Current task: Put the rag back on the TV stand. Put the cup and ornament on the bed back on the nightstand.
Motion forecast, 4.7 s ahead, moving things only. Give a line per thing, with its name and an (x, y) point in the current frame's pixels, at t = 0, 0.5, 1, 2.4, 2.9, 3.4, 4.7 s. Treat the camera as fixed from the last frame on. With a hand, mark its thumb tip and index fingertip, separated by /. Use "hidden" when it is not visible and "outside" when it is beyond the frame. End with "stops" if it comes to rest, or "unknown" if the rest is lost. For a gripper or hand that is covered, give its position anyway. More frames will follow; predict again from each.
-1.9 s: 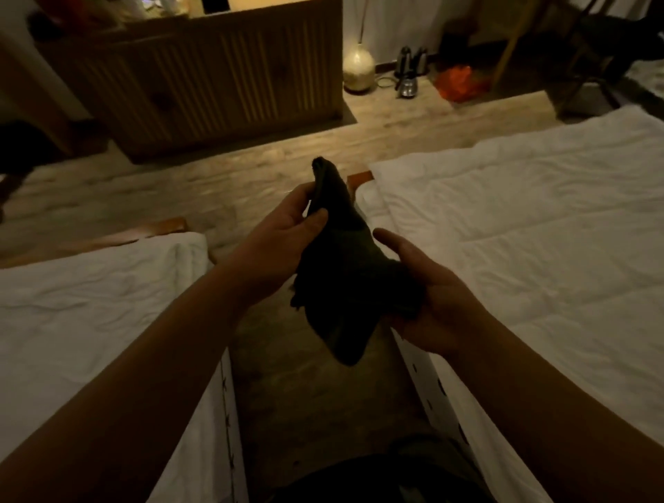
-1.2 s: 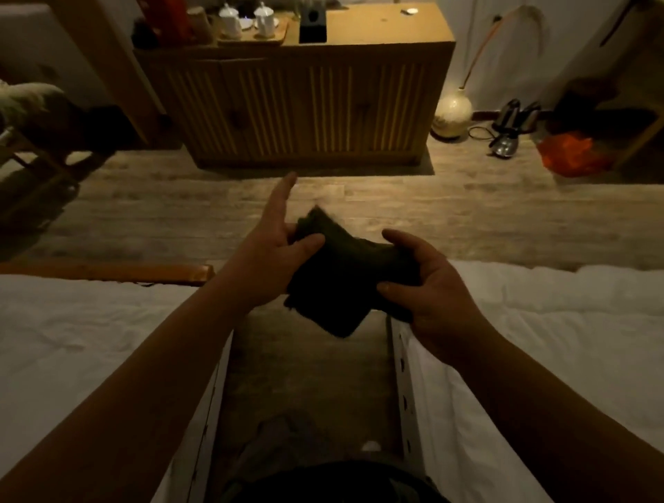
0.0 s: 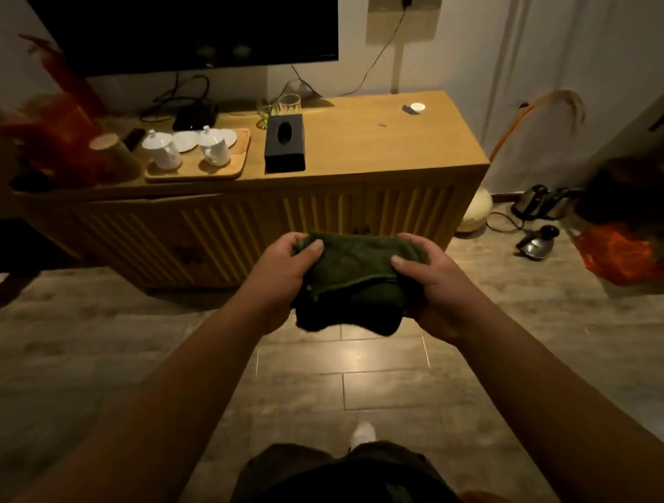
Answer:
green rag: (355, 280) (349, 155) (350, 135) (371, 121) (371, 121) hidden hidden
left hand: (322, 242)/(326, 244) (333, 154)/(329, 139) (337, 137)/(336, 130) (382, 108)/(384, 90) (450, 136)/(482, 121) (466, 358)/(558, 379) unknown
right hand: (387, 263)/(393, 238) (365, 155)/(377, 132) (363, 137)/(376, 122) (385, 126)/(404, 111) (449, 166)/(493, 167) (437, 396)/(495, 482) unknown

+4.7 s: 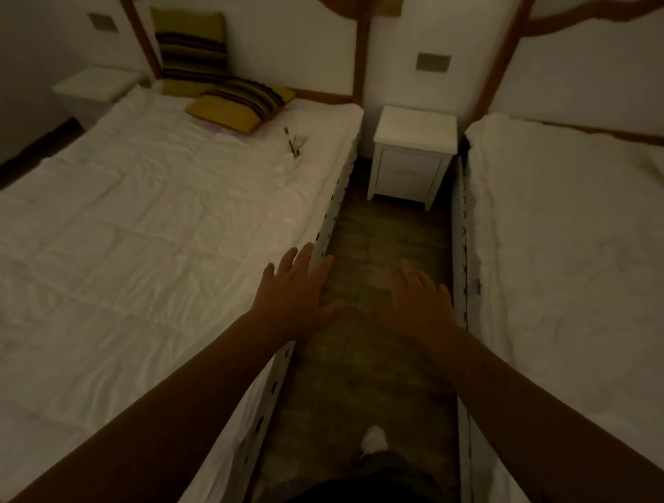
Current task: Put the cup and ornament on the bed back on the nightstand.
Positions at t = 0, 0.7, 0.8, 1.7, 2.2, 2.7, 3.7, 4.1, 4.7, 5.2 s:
white cup: (278, 184) (278, 184) (278, 184) (278, 184) (278, 184) (278, 179) (293, 164) (328, 139) (389, 110) (398, 112)
white cup: (286, 167) (286, 167) (286, 167) (286, 167) (286, 167) (290, 162) (299, 152) (336, 129) (401, 109) (410, 108)
left hand: (345, 300)/(328, 249) (377, 136)/(370, 112) (375, 120)/(367, 100) (316, 116)/(293, 115) (294, 154)/(273, 155) (287, 171)/(268, 168) (302, 160)/(289, 152) (334, 137)/(327, 128) (394, 111)/(393, 102) (400, 114)/(401, 103)
right hand: (366, 303)/(391, 263) (389, 157)/(403, 140) (384, 143)/(395, 125) (326, 114)/(316, 105) (298, 152)/(288, 145) (285, 170)/(273, 165) (301, 157)/(292, 150) (335, 135)/(331, 124) (397, 114)/(400, 104) (405, 111)/(410, 104)

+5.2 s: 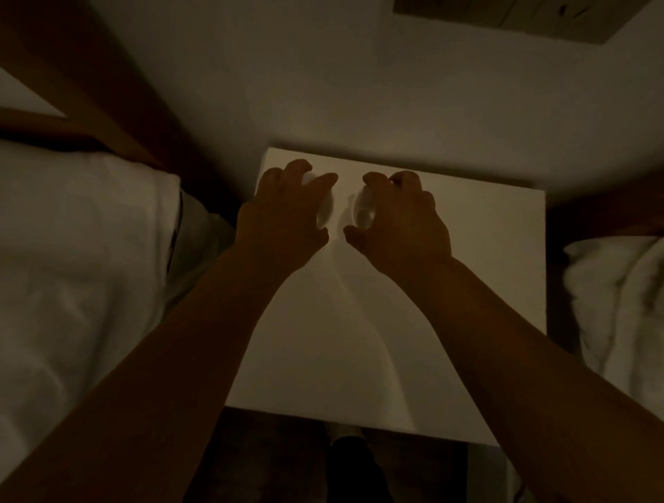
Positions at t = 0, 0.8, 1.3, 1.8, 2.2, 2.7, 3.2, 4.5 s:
white cup: (317, 205) (303, 196) stops
reed diffuser with white rose: outside outside outside outside outside outside outside (430, 265)
small white sign card: outside outside outside outside outside outside outside (477, 258)
left hand: (326, 230)/(329, 172) (325, 223)/(296, 142) (31, 305)/outside outside outside outside outside (440, 271)/(436, 247)
right hand: (344, 229)/(369, 174) (325, 213)/(376, 148) (41, 327)/(21, 236) outside outside outside outside (500, 262)/(496, 256)

